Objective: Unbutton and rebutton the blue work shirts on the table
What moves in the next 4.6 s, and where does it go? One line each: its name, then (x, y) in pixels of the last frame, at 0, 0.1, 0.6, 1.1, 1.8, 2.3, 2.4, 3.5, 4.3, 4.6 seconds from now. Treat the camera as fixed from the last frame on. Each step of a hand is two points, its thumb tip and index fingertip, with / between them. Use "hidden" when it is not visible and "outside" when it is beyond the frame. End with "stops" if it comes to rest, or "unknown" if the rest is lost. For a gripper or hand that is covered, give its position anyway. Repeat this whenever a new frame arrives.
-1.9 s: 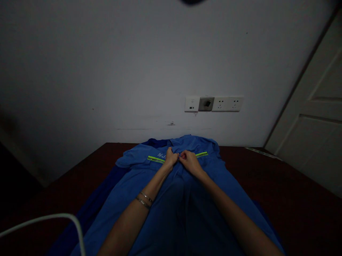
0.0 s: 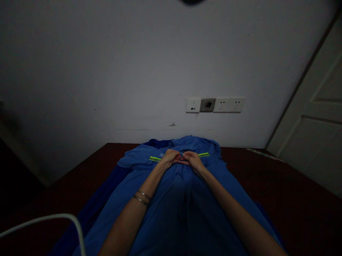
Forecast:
light blue work shirt with neon stripes: (182, 188) (182, 188) (182, 188) (181, 188) (182, 188) (182, 188) (182, 188) (182, 191) (176, 196) (175, 195)
left hand: (180, 154)/(180, 157) (180, 154)/(180, 156) (184, 156)/(181, 159) (182, 155)/(178, 159) (178, 156)/(175, 159) (168, 156)/(168, 157) (167, 156)/(166, 156) (184, 200)/(179, 194) (159, 168)/(161, 167) (157, 174)/(161, 166)
right hand: (182, 155)/(183, 156) (183, 155)/(183, 155) (183, 157)/(183, 159) (184, 155)/(183, 156) (180, 156)/(180, 158) (184, 159)/(185, 165) (185, 159)/(184, 165) (178, 176)/(175, 171) (180, 194)/(174, 185) (173, 183)/(174, 175)

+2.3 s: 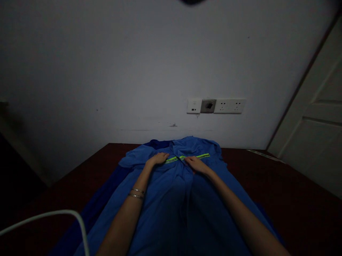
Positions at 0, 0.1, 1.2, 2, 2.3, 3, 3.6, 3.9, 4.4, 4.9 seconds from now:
light blue work shirt with neon stripes: (183, 188) (183, 188) (183, 190) (177, 195) (176, 194) (179, 193) stops
left hand: (169, 156)/(169, 157) (168, 156)/(167, 156) (185, 199)/(180, 193) (161, 168)/(163, 167) (158, 174)/(162, 166) (156, 161)/(158, 164) (159, 162)/(160, 163) (158, 162)/(160, 162) (158, 163)/(160, 164) (159, 160)/(161, 160)
right hand: (185, 159)/(186, 165) (186, 159)/(185, 165) (179, 175)/(176, 171) (181, 193)/(176, 184) (174, 182)/(175, 174) (163, 169)/(162, 170) (162, 171)/(163, 172) (162, 170)/(163, 172) (162, 167)/(163, 168) (163, 162)/(163, 163)

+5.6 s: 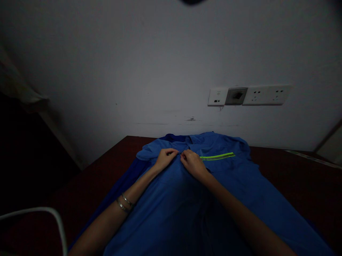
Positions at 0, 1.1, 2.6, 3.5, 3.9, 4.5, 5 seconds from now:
left hand: (177, 152)/(180, 153) (176, 154)/(176, 155) (175, 158)/(178, 158) (177, 158)/(179, 159) (177, 160)/(178, 161) stops

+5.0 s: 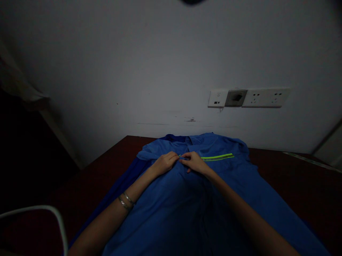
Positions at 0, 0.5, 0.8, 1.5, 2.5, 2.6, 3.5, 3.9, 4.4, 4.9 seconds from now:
right hand: (180, 161)/(179, 160) (180, 161)/(179, 159) (179, 161)/(179, 158) (180, 159)/(178, 157) (180, 161)/(178, 158) (180, 161)/(179, 157) (179, 156)/(183, 162) stops

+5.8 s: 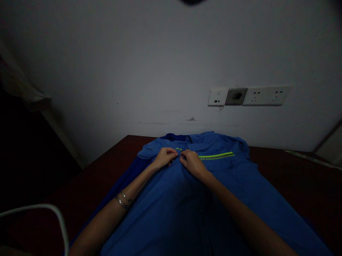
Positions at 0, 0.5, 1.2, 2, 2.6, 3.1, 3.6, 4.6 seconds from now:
left hand: (178, 154)/(178, 156) (177, 156)/(177, 157) (178, 158)/(177, 159) (178, 158)/(179, 160) (177, 157)/(177, 158) (172, 152)/(172, 157) (170, 159)/(170, 154) (206, 162)/(210, 154)
right hand: (181, 157)/(179, 156) (180, 157)/(179, 157) (180, 159)/(178, 158) (180, 154)/(179, 157) (180, 153)/(179, 156) (186, 149)/(185, 147) (205, 140)/(201, 136) (234, 151)/(228, 150)

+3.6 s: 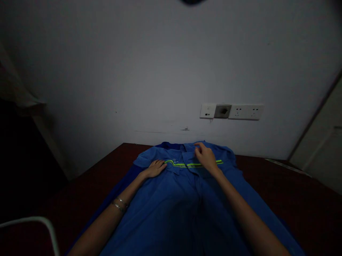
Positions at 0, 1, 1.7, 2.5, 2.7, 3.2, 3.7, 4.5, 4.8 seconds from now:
left hand: (166, 167)/(165, 162) (199, 169)/(202, 162) (210, 173)/(210, 175) (209, 174)/(211, 168) (207, 165)/(209, 166) (206, 156)/(206, 157) (205, 156)/(205, 158) (207, 158)/(207, 159) (208, 159)/(208, 160)
right hand: (197, 148)/(194, 145) (222, 159)/(217, 158) (218, 162)/(213, 160) (218, 170)/(211, 169) (218, 167)/(211, 164) (217, 170)/(213, 167) (214, 171)/(211, 167) (216, 168)/(212, 165) (216, 167)/(212, 165)

